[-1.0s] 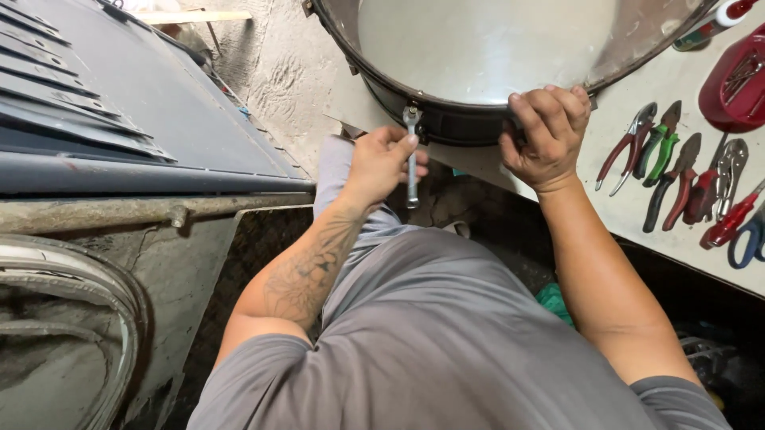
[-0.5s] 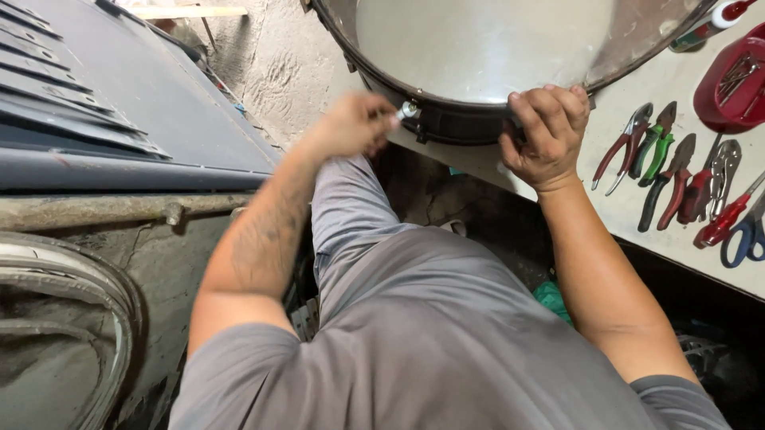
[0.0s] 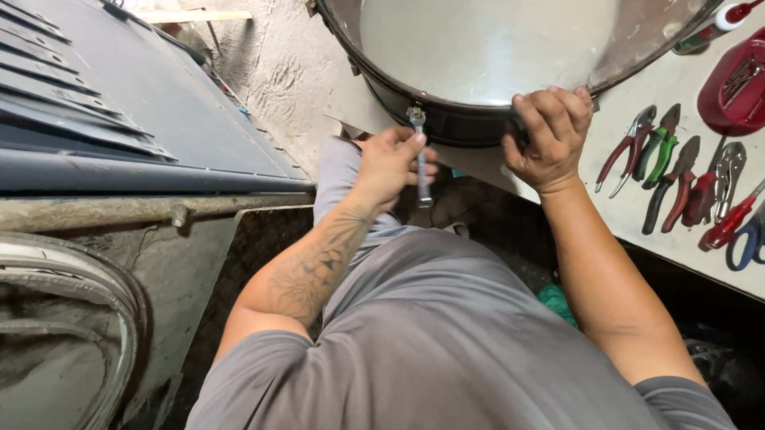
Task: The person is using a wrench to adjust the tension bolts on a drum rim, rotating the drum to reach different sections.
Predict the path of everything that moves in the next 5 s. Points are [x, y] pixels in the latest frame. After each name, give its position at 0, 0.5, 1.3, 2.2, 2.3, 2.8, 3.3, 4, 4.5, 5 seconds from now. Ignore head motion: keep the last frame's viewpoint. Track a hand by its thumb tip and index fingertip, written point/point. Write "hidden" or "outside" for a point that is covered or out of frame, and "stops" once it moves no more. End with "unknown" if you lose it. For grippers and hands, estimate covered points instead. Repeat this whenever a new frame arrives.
silver combination wrench: [421, 158] [382, 130] [439, 153] [416, 142] [426, 137] [366, 110] [436, 151] [410, 163] [382, 136] [424, 165]
dark drum with white head: [506, 51] [507, 53] [508, 47] [497, 15] [493, 16] [501, 18] [503, 40] [499, 61] stops
left hand: [417, 134]/[413, 134] [400, 121]/[400, 116] [423, 128]/[424, 130] [409, 123]/[411, 129] [411, 116]/[411, 125] [379, 109]/[374, 110] [420, 126]/[424, 131] [408, 140]/[410, 135] [403, 132]/[403, 129] [416, 141]/[414, 139]
right hand: [502, 123]/[511, 94] [505, 120]/[512, 94] [499, 124]/[510, 96] [491, 116]/[494, 95] [493, 116]/[491, 99] [486, 119]/[493, 100] [485, 127]/[501, 98] [497, 134]/[512, 100] stops

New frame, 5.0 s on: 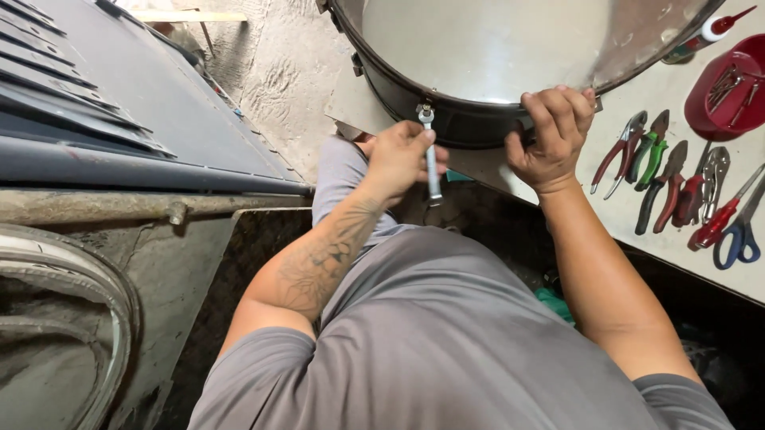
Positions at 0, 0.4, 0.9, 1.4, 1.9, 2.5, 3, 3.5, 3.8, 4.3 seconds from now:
silver combination wrench: [432, 155] [407, 147] [408, 154] [394, 138] [415, 154] [382, 102] [437, 152] [382, 102] [400, 149] [396, 137]
left hand: [425, 130]/[421, 129] [421, 119]/[421, 118] [409, 126]/[408, 125] [416, 120]/[413, 120] [416, 130]/[414, 129] [403, 107]/[401, 105] [426, 122]/[424, 125] [406, 109]/[398, 108] [410, 132]/[408, 130] [415, 117]/[414, 121]

